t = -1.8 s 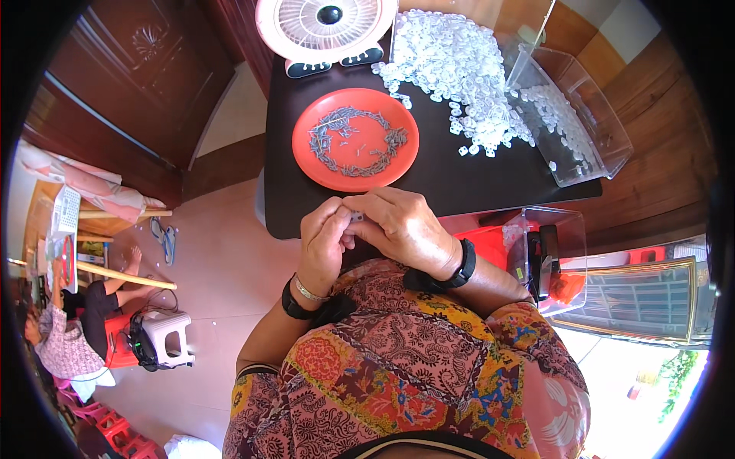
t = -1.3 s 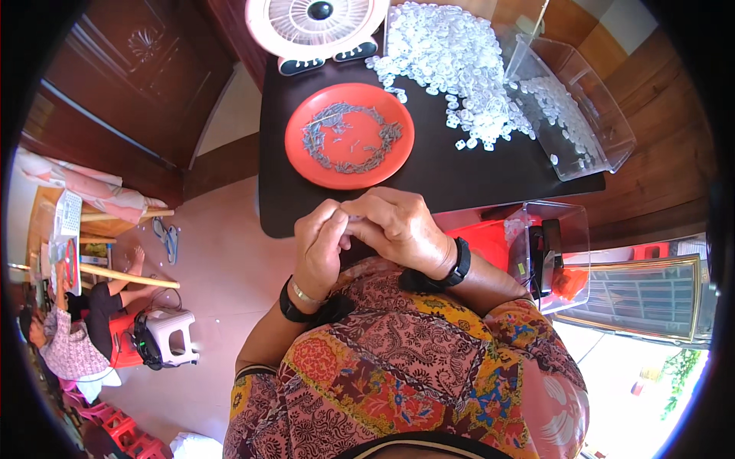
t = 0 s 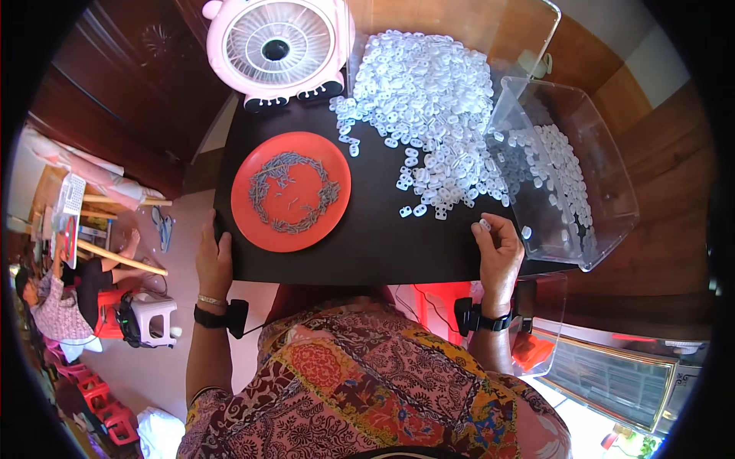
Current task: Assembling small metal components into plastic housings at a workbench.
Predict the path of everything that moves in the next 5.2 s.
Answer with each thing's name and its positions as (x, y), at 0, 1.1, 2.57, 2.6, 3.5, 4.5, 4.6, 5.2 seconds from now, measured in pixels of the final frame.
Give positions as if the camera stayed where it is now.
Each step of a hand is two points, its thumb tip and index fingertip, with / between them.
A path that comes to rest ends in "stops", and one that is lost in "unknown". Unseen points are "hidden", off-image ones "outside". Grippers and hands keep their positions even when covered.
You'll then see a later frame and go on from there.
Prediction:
white plastic housing: (485, 225) (528, 196) hidden hidden hidden hidden hidden hidden
left hand: (225, 235)/(213, 211) (238, 240)/(230, 210) (239, 231)/(231, 201) (240, 234)/(233, 206) (240, 237)/(232, 209) (254, 246)/(251, 225) (260, 251)/(257, 229) (258, 263)/(261, 257)
right hand: (477, 226)/(483, 219) (514, 200)/(532, 189) unknown

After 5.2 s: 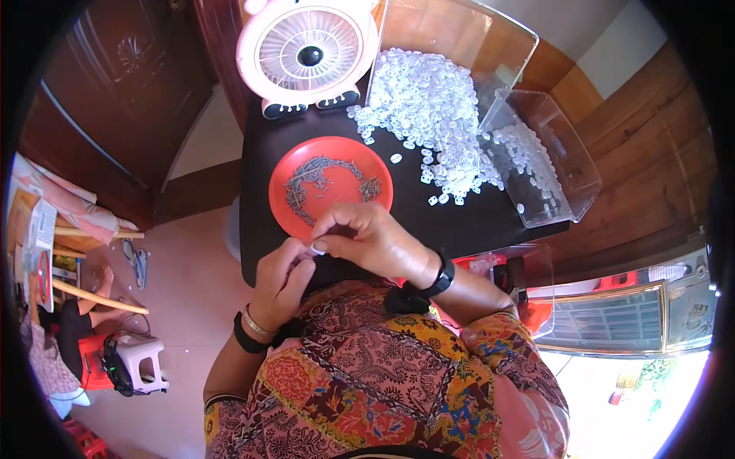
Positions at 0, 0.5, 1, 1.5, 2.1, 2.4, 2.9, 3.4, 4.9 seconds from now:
white two-hole plastic piece: (317, 249) (298, 243) (300, 242) (300, 242) (314, 249) (317, 252) (316, 252) (317, 254) (314, 240)
white oval plastic housing: (396, 158) (396, 158) (396, 158) (396, 158) (396, 158) (396, 158) (396, 158) (396, 158) (345, 201)
left hand: (307, 263)/(307, 258) (299, 249)/(303, 259) (297, 247)/(301, 258) (299, 247)/(302, 257) (313, 253)/(312, 261) (316, 256)/(310, 267) (314, 255)/(308, 268) (317, 258)/(307, 267) (311, 243)/(312, 258)
right hand: (322, 245)/(320, 240) (348, 190)/(344, 185) (342, 196)/(341, 190) (343, 180)/(338, 173) (326, 234)/(328, 241) (321, 242)/(325, 250) (321, 243)/(325, 250) (320, 248)/(327, 250) (355, 203)/(348, 192)

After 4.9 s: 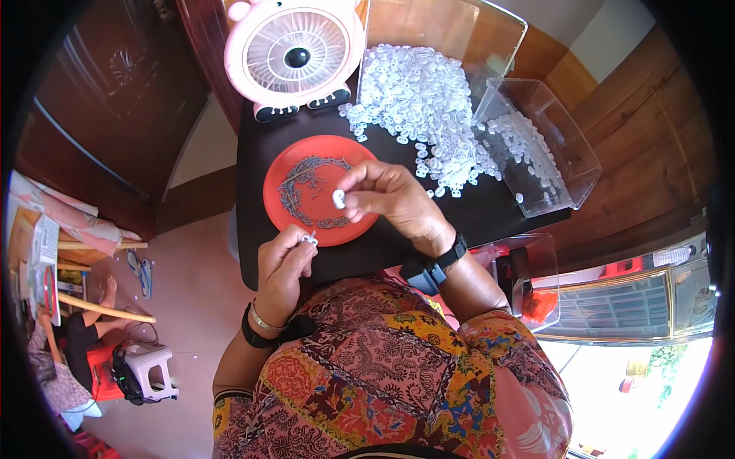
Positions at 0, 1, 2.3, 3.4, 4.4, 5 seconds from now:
white oval plastic housing: (339, 199) (316, 234) hidden hidden hidden hidden
left hand: (307, 243)/(309, 258) (310, 248)/(308, 262) (302, 237)/(319, 242) (293, 247)/(310, 253) (266, 258)/(285, 256) outside
right hand: (348, 200)/(341, 190) (326, 237)/(318, 231) (315, 256)/(305, 230) (518, 84)/(529, 68) (423, 171)/(426, 170) (437, 169)/(439, 168)

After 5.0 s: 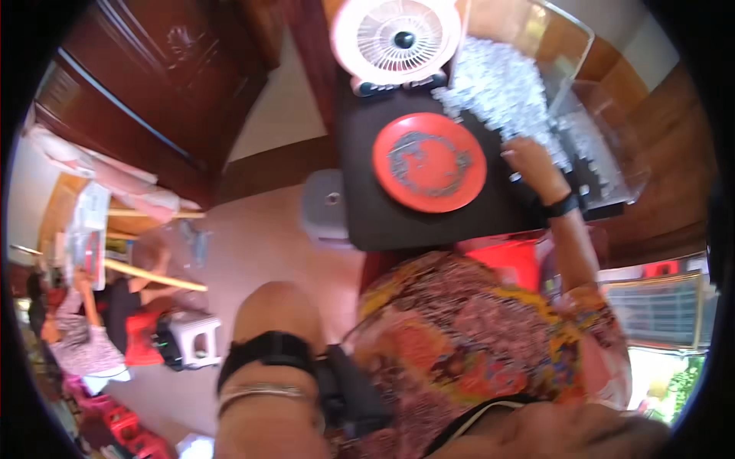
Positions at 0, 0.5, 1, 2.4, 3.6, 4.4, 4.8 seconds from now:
right hand: (508, 154)/(508, 153) (500, 148)/(502, 148) (505, 143)/(507, 140) (437, 207)/(431, 203) (424, 209)/(430, 207) (425, 214)/(428, 207) (423, 224)/(421, 212)

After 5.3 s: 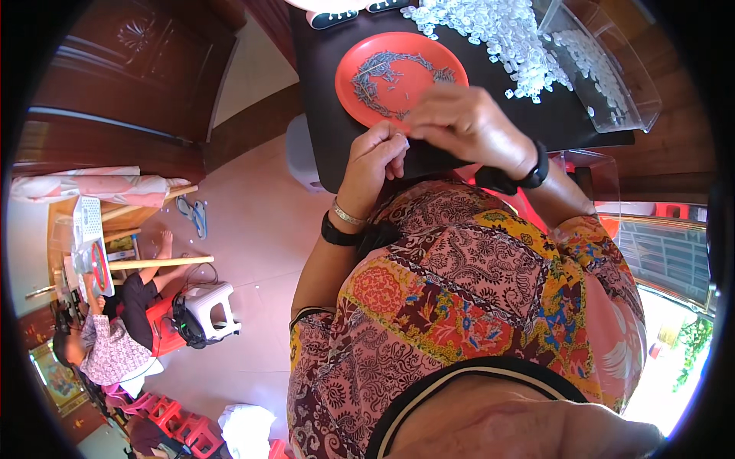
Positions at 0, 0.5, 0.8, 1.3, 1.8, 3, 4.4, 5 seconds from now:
white two-hole plastic piece: (395, 141) (392, 135) hidden hidden hidden (375, 128) (393, 46) (393, 49)
left hand: (398, 138)/(401, 150) (391, 135)/(395, 146) (386, 143)/(387, 159) (387, 164)/(392, 169) (385, 138)/(389, 148) (368, 125)/(376, 134) (393, 45)/(397, 54) (391, 46)/(396, 56)

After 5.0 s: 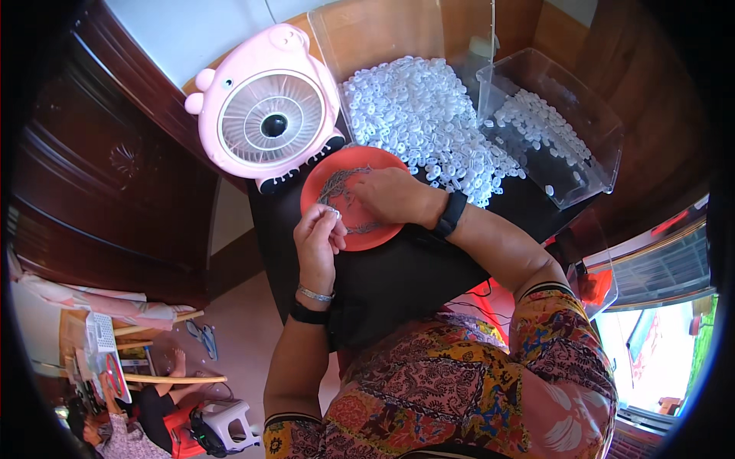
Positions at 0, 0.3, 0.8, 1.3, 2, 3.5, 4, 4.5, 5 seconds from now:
left hand: (330, 210)/(337, 219) (324, 211)/(330, 218) (324, 210)/(331, 215) (337, 219)/(344, 225) (339, 220)/(347, 227) (343, 219)/(345, 223) (332, 219)/(337, 227) (333, 217)/(337, 225) (324, 219)/(335, 225)
right hand: (365, 202)/(359, 193) (362, 199)/(360, 192) (347, 195)/(340, 196) (342, 201)/(344, 210) (340, 206)/(342, 216) (358, 163)/(363, 163) (400, 149)/(398, 143) (397, 151)/(398, 147) (351, 209)/(341, 205)

